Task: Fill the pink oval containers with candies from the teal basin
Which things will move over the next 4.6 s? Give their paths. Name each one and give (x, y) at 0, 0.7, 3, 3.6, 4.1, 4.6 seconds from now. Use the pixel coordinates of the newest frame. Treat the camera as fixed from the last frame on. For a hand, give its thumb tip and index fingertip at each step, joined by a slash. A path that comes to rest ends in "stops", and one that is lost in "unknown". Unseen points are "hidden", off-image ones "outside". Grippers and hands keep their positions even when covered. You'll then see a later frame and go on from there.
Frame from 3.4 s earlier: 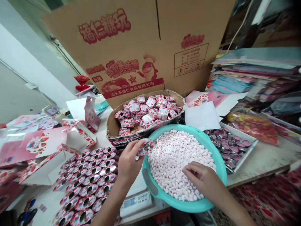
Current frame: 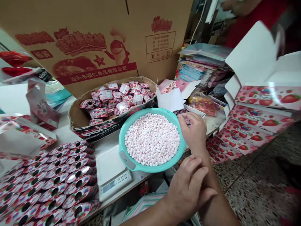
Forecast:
left hand: (219, 196)/(208, 170) (248, 146)/(249, 124) (194, 180)/(192, 169) (130, 106)/(130, 102) (142, 99)/(141, 95) (123, 103)/(120, 93)
right hand: (181, 116)/(180, 117) (187, 109)/(182, 114) (166, 121)/(168, 124) (164, 128)/(166, 129) unknown

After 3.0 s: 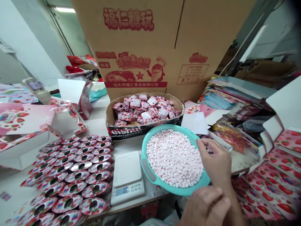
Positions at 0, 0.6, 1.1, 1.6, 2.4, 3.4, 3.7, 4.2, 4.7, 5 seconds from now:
pink oval candy container: hidden hidden hidden (156, 112) (156, 146) (170, 154) (168, 154) stops
left hand: (228, 216)/(227, 202) (161, 118)/(161, 114) (167, 113)/(167, 110) (159, 114)/(159, 106) (163, 151)/(157, 141) (174, 160)/(171, 158) (172, 158)/(168, 158) stops
right hand: (199, 142)/(199, 145) (190, 148)/(190, 149) unknown

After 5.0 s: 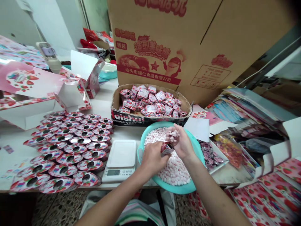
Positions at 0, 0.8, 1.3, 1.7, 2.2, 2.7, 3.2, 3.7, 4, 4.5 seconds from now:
pink oval candy container: (166, 149) (166, 148) (165, 145) (167, 151) (163, 152) (138, 136) (136, 139) (167, 153) (165, 154) (163, 153)
handful of pale pink candies: hidden hidden hidden hidden hidden hidden (180, 154) (182, 139) (177, 141) (175, 141)
left hand: (168, 154)/(164, 153) (169, 153)/(166, 150) (169, 152)/(167, 144) (169, 154)/(167, 143) (165, 154)/(162, 142) (144, 141)/(137, 132) (141, 145)/(135, 136) (166, 159)/(168, 148) (167, 161)/(167, 150) (167, 160)/(168, 152)
right hand: (174, 125)/(171, 130) (179, 123)/(169, 132) (171, 131)/(160, 138) (182, 134)/(174, 129) (167, 155)/(164, 151) (159, 158)/(162, 163) (176, 140)/(178, 147) (184, 123)/(184, 132) (177, 125)/(176, 134) (175, 125)/(176, 134)

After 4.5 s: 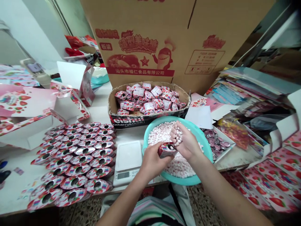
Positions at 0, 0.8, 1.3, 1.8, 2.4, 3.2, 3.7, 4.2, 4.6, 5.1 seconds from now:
pink oval candy container: (167, 149) (168, 149) (146, 145) (118, 152) (121, 151) (129, 149) (129, 149) (129, 150) (134, 128) (157, 128)
left hand: (173, 155)/(172, 147) (172, 157)/(171, 146) (153, 151)/(147, 141) (123, 152)/(115, 146) (126, 154)/(121, 146) (120, 153)/(116, 142) (113, 156)/(111, 149) (127, 155)/(127, 146) (136, 132)/(134, 122) (149, 129)/(157, 122)
right hand: (175, 119)/(177, 128) (175, 119)/(178, 130) (197, 117)/(202, 127) unknown

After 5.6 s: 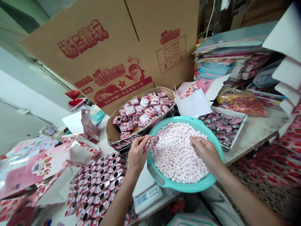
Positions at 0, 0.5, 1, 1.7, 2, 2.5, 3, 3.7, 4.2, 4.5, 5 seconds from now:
pink oval candy container: (150, 143) (153, 143) (151, 143) (124, 168) (129, 175) (137, 174) (134, 177) (134, 177) (136, 176) (136, 172) (142, 141)
left hand: (144, 148)/(149, 138) (145, 147)/(151, 137) (146, 147)/(149, 137) (130, 172)/(124, 164) (134, 180)/(127, 173) (141, 180)/(136, 172) (133, 186)/(126, 174) (132, 185)/(125, 174) (136, 184)/(130, 171) (135, 178)/(133, 170) (138, 148)/(140, 140)

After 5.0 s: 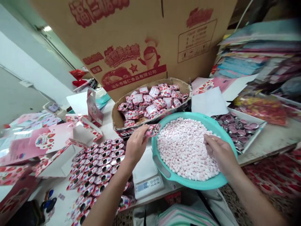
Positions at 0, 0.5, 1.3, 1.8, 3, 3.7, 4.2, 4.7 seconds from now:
pink oval candy container: (152, 131) (156, 130) (134, 157) (142, 160) (141, 161) (141, 161) (141, 159) (152, 140)
left hand: (148, 136)/(150, 128) (151, 135)/(152, 127) (136, 163)/(131, 153) (145, 167)/(138, 156) (144, 167)/(137, 155) (145, 168)/(138, 154) (142, 165)/(138, 158) (145, 144)/(149, 135)

